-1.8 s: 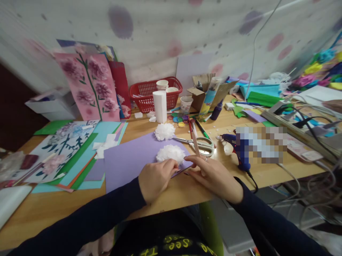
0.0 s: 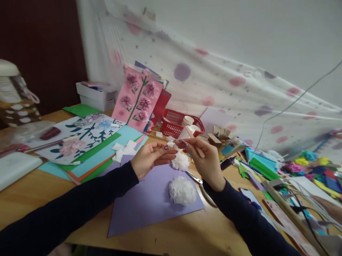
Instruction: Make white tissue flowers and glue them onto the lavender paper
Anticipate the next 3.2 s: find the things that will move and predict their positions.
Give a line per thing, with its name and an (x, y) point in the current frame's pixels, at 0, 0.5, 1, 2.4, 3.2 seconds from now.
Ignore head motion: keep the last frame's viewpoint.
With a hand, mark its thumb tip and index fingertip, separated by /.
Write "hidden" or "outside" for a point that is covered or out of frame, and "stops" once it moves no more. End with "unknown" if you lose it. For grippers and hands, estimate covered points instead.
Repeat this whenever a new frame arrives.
wooden pencil: (194, 149) (169, 142) (193, 148) (176, 154) (179, 157)
left hand: (168, 147)/(166, 148) (157, 147)/(161, 142) (163, 152)/(168, 148) (174, 149)/(179, 146) (177, 154)/(183, 152)
right hand: (183, 144)/(179, 145) (160, 153)/(154, 145) (177, 152)/(179, 148) (232, 169)/(226, 173) unknown

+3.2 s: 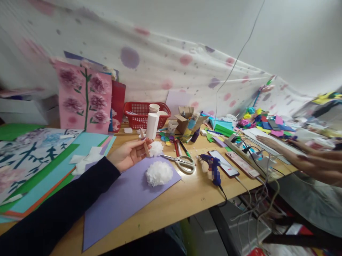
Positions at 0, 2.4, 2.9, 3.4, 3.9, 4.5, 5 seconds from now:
wooden pencil: (145, 144) (139, 161) (142, 157) (138, 154) (140, 143) (163, 156) (163, 154)
blue hot glue gun: (212, 163) (212, 163) (212, 163) (211, 161) (226, 165) (195, 181) (183, 179)
left hand: (143, 143)/(147, 139) (143, 157)/(141, 160) (149, 153)/(145, 156) (145, 148)/(142, 150) (147, 149)/(145, 148) (169, 168)/(169, 159) (166, 163)/(167, 158)

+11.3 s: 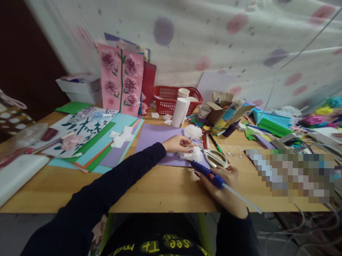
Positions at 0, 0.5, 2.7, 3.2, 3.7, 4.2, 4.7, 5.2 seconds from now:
blue hot glue gun: (207, 174) (209, 172) hidden hidden hidden (212, 172) (213, 173) (218, 175)

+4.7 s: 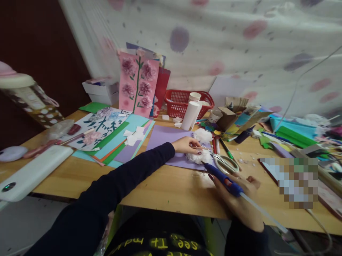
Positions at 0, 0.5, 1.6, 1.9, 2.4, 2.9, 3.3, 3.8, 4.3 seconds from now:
wooden pencil: (198, 147) hidden (173, 137) (227, 175) (234, 185) (211, 175) (208, 174) (199, 172) (201, 173)
blue hot glue gun: (223, 178) (229, 181) (243, 177) (248, 176) (244, 176) (238, 169) (227, 164) (216, 162) (218, 165)

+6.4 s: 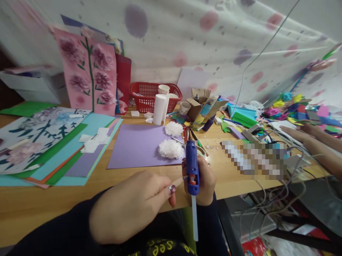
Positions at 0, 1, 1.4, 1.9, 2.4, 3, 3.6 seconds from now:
wooden pencil: (177, 183) (185, 183) (187, 183) (188, 181) (190, 180) (195, 177) (190, 165)
blue hot glue gun: (192, 165) (197, 164) (198, 162) (199, 161) (202, 160) (207, 158) (206, 159)
left hand: (175, 187)/(173, 209) (186, 186)/(185, 209) (185, 188)/(185, 211) (181, 190)/(183, 206) (185, 188)/(183, 204) (185, 187)/(185, 196) (187, 174)/(191, 178)
right hand: (183, 173)/(186, 163) (188, 167)/(190, 160) (192, 163)/(190, 162) (191, 161)/(191, 162) (192, 160)/(192, 159) (191, 159)/(195, 158) (191, 162)/(191, 159)

